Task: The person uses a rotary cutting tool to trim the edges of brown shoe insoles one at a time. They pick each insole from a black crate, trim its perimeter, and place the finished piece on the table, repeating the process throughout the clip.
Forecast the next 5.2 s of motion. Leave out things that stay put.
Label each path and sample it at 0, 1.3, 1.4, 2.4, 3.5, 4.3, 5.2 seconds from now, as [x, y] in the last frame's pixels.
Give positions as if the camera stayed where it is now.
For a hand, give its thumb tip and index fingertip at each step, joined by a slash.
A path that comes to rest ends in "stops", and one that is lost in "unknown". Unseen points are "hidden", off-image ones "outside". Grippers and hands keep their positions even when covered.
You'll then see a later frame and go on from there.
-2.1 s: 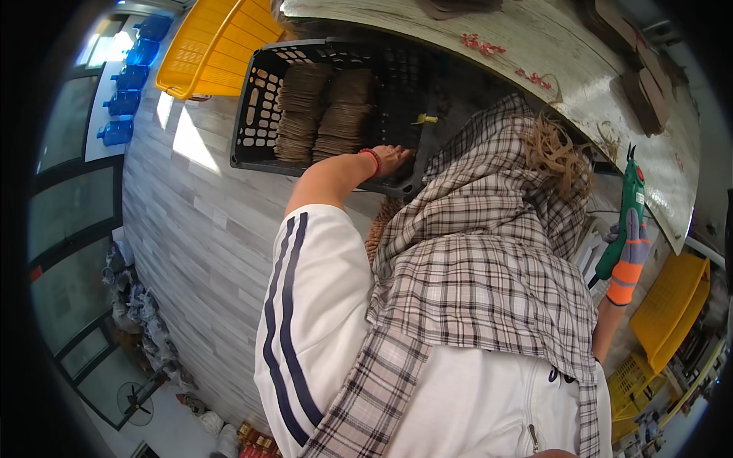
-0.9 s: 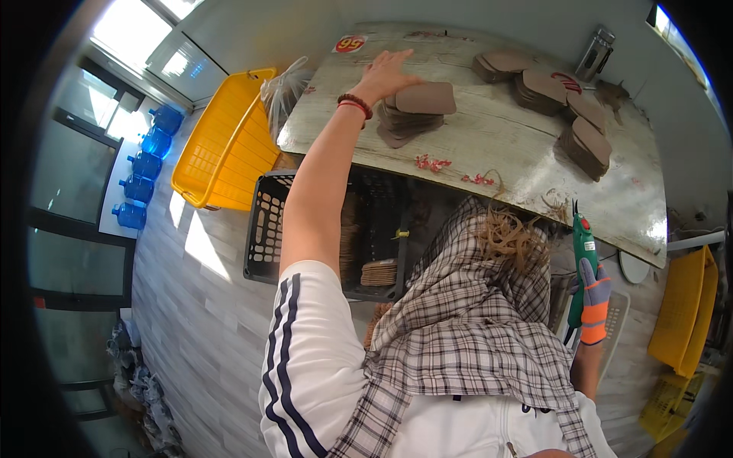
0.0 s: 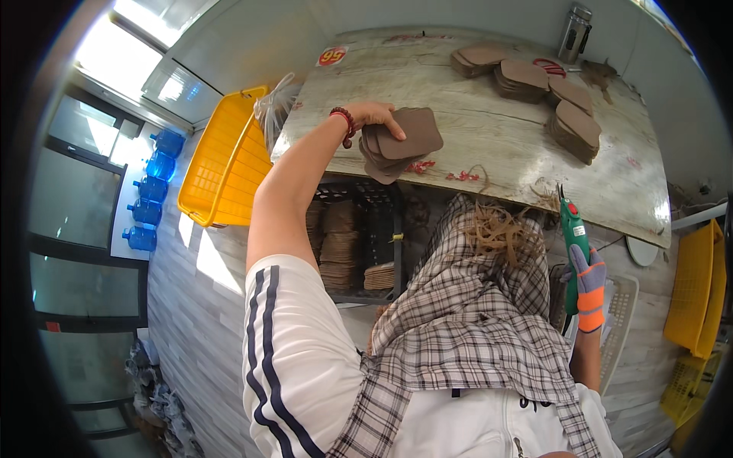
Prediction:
green electric cutter: [575, 240] [533, 168] [530, 167] [533, 163] [531, 164] [570, 180] [601, 239]
stack of brown pads: [401, 140] [481, 137] [480, 138] [484, 146] [485, 147] [438, 108] [387, 268]
left hand: [402, 138]/[394, 115] [476, 144]/[468, 104] [477, 148]/[471, 105] [481, 161]/[482, 104] [489, 166]/[498, 106] [441, 130]/[427, 82] [388, 252]/[395, 234]
right hand: [574, 248]/[575, 248] [531, 168]/[536, 178] [526, 166]/[532, 176] [528, 160]/[535, 172] [528, 162]/[534, 172] [566, 179]/[568, 185] [604, 243]/[599, 254]

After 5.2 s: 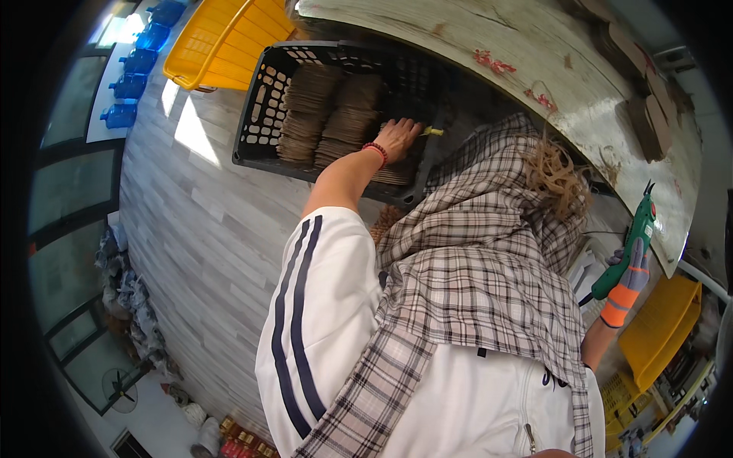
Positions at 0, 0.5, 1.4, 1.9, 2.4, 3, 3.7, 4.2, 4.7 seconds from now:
green electric cutter: [637, 238] [636, 241] [629, 247] [618, 250] [615, 235] [604, 219] [631, 224] [641, 229] [648, 238]
stack of brown pads: [397, 163] [397, 165] [449, 162] stops
stack of brown pads: [647, 126] [647, 126] [647, 126] [663, 140] [638, 130] [666, 163] stops
brown rounded pad: hidden hidden hidden hidden hidden [627, 113] [672, 141] [670, 162] [654, 184]
left hand: [404, 145]/[418, 127] [400, 150]/[416, 130] [411, 78]/[421, 77] [662, 123]/[673, 118] [611, 108]/[615, 85] [594, 100]/[587, 79] [643, 132]/[642, 114] [644, 157]/[642, 135] [625, 171]/[629, 156]
right hand: [639, 244]/[628, 250] [639, 247]/[628, 251] [629, 248]/[624, 249] [616, 250]/[614, 247] [612, 238]/[609, 234] [598, 224]/[606, 217] [625, 232]/[625, 225] [634, 237]/[633, 230] [643, 248]/[640, 240]

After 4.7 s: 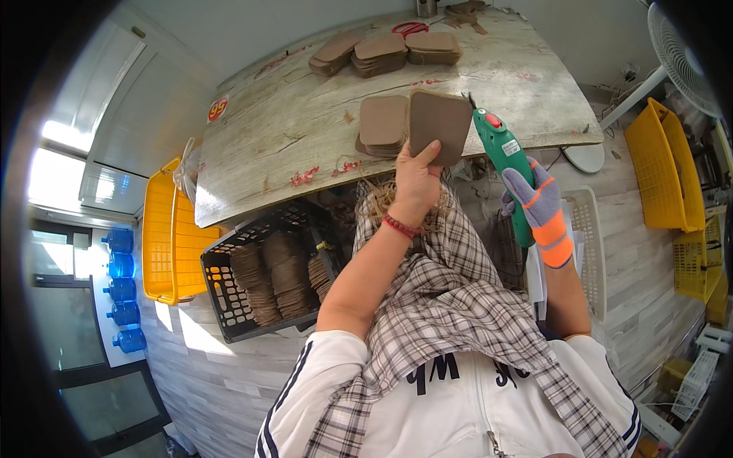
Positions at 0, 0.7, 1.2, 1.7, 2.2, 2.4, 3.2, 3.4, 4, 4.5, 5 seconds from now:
green electric cutter: [506, 158] [493, 178] [485, 188] [472, 198] [441, 187] [464, 179] [476, 182] [476, 172] [479, 164] [492, 156] [484, 184]
brown rounded pad: [439, 128] [425, 165] [392, 169] [394, 187] [398, 210] [316, 154] [283, 149] stops
brown rounded pad: [383, 119] [383, 119] [383, 119] [383, 119] [383, 119] [383, 119] [390, 106] [370, 93] [397, 101] [417, 133] [404, 158]
left hand: [436, 142]/[431, 127] [414, 172]/[418, 157] [384, 159]/[382, 147] [392, 167]/[394, 159] [400, 184]/[406, 169] [304, 149]/[303, 137] [387, 121]/[370, 113] [378, 108]/[369, 99] [403, 115]/[394, 103] [418, 145]/[412, 128] [394, 166]/[398, 145]
right hand: [506, 171]/[506, 167] [493, 194]/[494, 183] [489, 203]/[489, 197] [475, 213]/[474, 202] [444, 199]/[446, 190] [462, 192]/[465, 185] [476, 194]/[479, 188] [475, 186]/[479, 179] [476, 179]/[479, 172] [489, 171]/[492, 164] [487, 201]/[489, 188]

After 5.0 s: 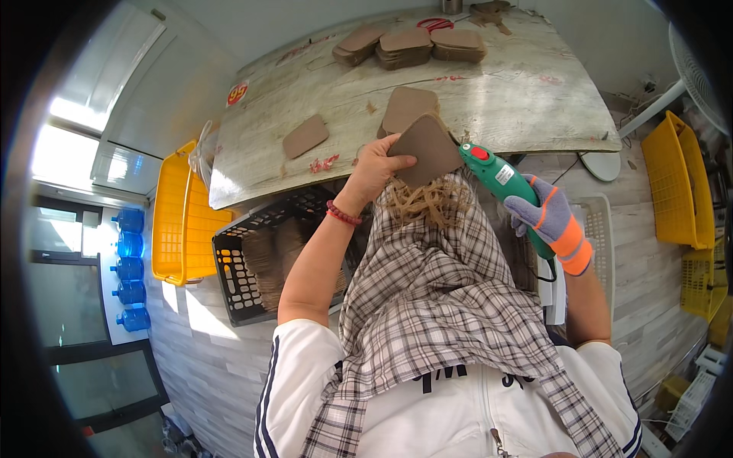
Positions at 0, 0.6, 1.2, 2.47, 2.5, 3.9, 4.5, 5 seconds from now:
green electric cutter: [504, 183] [498, 181] [483, 194] [489, 190] [489, 190] [494, 191] [498, 189] [501, 178]
brown rounded pad: [426, 151] [404, 159] [413, 179] [306, 136] stops
brown rounded pad: hidden hidden hidden hidden hidden hidden [423, 131] [422, 107]
left hand: [415, 159]/[420, 139] [396, 151]/[392, 138] [412, 166]/[411, 153] [390, 115]/[362, 103] [399, 117]/[371, 105] [412, 140]/[405, 110] [412, 141]/[404, 138] [430, 123]/[414, 108]
right hand: [506, 200]/[508, 188] [501, 198]/[501, 190] [485, 208]/[485, 199] [490, 201]/[492, 197] [490, 202]/[492, 197] [493, 200]/[498, 195] [497, 199]/[501, 193] [500, 189]/[503, 187]

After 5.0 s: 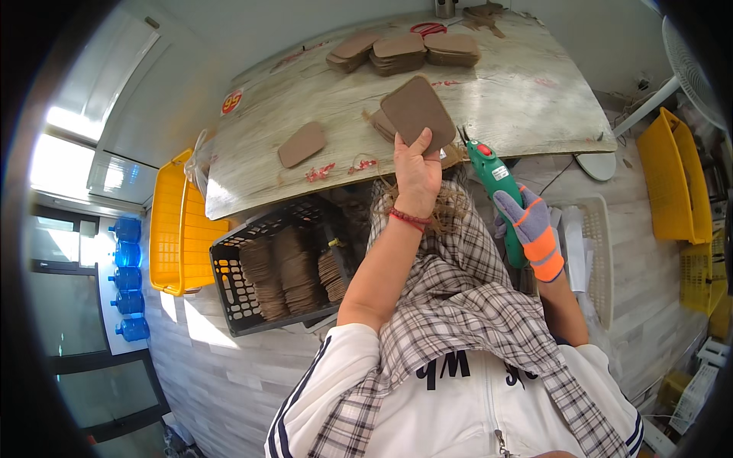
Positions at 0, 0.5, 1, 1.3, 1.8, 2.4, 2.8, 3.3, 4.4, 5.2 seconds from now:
green electric cutter: [498, 183] [501, 181] [512, 171] [514, 188] [502, 191] [498, 200] [490, 209] [485, 211] [506, 200] [507, 184]
brown rounded pad: [418, 114] [433, 122] [446, 147] [436, 155] [437, 178] [408, 178] [404, 187] [418, 199] [303, 141] [303, 141]
brown rounded pad with white label: hidden hidden hidden hidden [433, 151] [433, 151] [433, 151] [433, 151] [433, 150] [431, 101]
left hand: [426, 130]/[411, 115] [441, 137]/[426, 120] [446, 163]/[437, 143] [427, 169]/[426, 146] [422, 188]/[429, 164] [399, 167]/[394, 157] [394, 169]/[393, 160] [417, 185]/[418, 173] [420, 173]/[427, 150] [429, 115]/[422, 105]
right hand: [497, 195]/[500, 192] [498, 193]/[500, 191] [512, 181]/[512, 184] [515, 201]/[516, 198] [503, 205]/[505, 199] [501, 212]/[499, 208] [496, 220]/[494, 216] [488, 222]/[486, 213] [508, 208]/[509, 206] [506, 195]/[506, 192]

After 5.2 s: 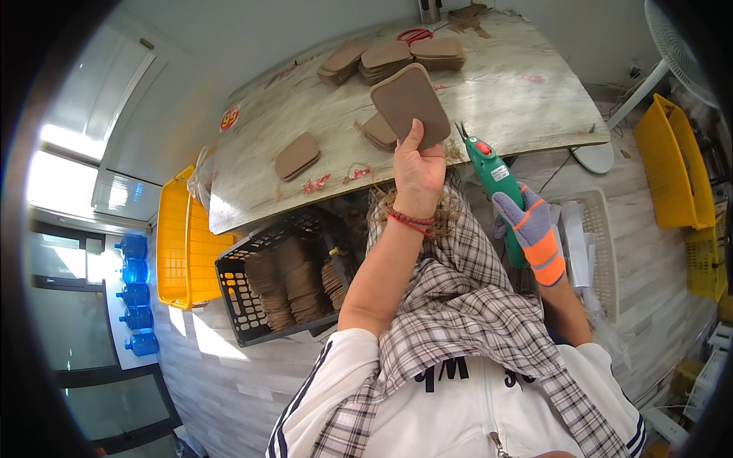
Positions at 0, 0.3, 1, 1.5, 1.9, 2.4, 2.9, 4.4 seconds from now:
green electric cutter: [497, 183] [499, 184] [516, 175] [503, 199] [497, 194] [485, 208] [472, 209] [470, 195]
brown rounded pad with white label: [410, 108] [426, 110] [440, 147] [429, 174] [423, 183] [400, 185] [408, 209] [330, 168]
left hand: [414, 121]/[408, 111] [428, 123]/[424, 112] [434, 160]/[432, 147] [419, 182]/[422, 166] [413, 185]/[415, 169] [393, 169]/[393, 163] [412, 192]/[413, 186] [318, 157]/[319, 148]
right hand: [497, 195]/[497, 192] [496, 197]/[498, 192] [516, 189]/[516, 186] [504, 214]/[506, 204] [498, 208]/[500, 203] [489, 220]/[489, 214] [473, 222]/[474, 212] [471, 207]/[473, 202]

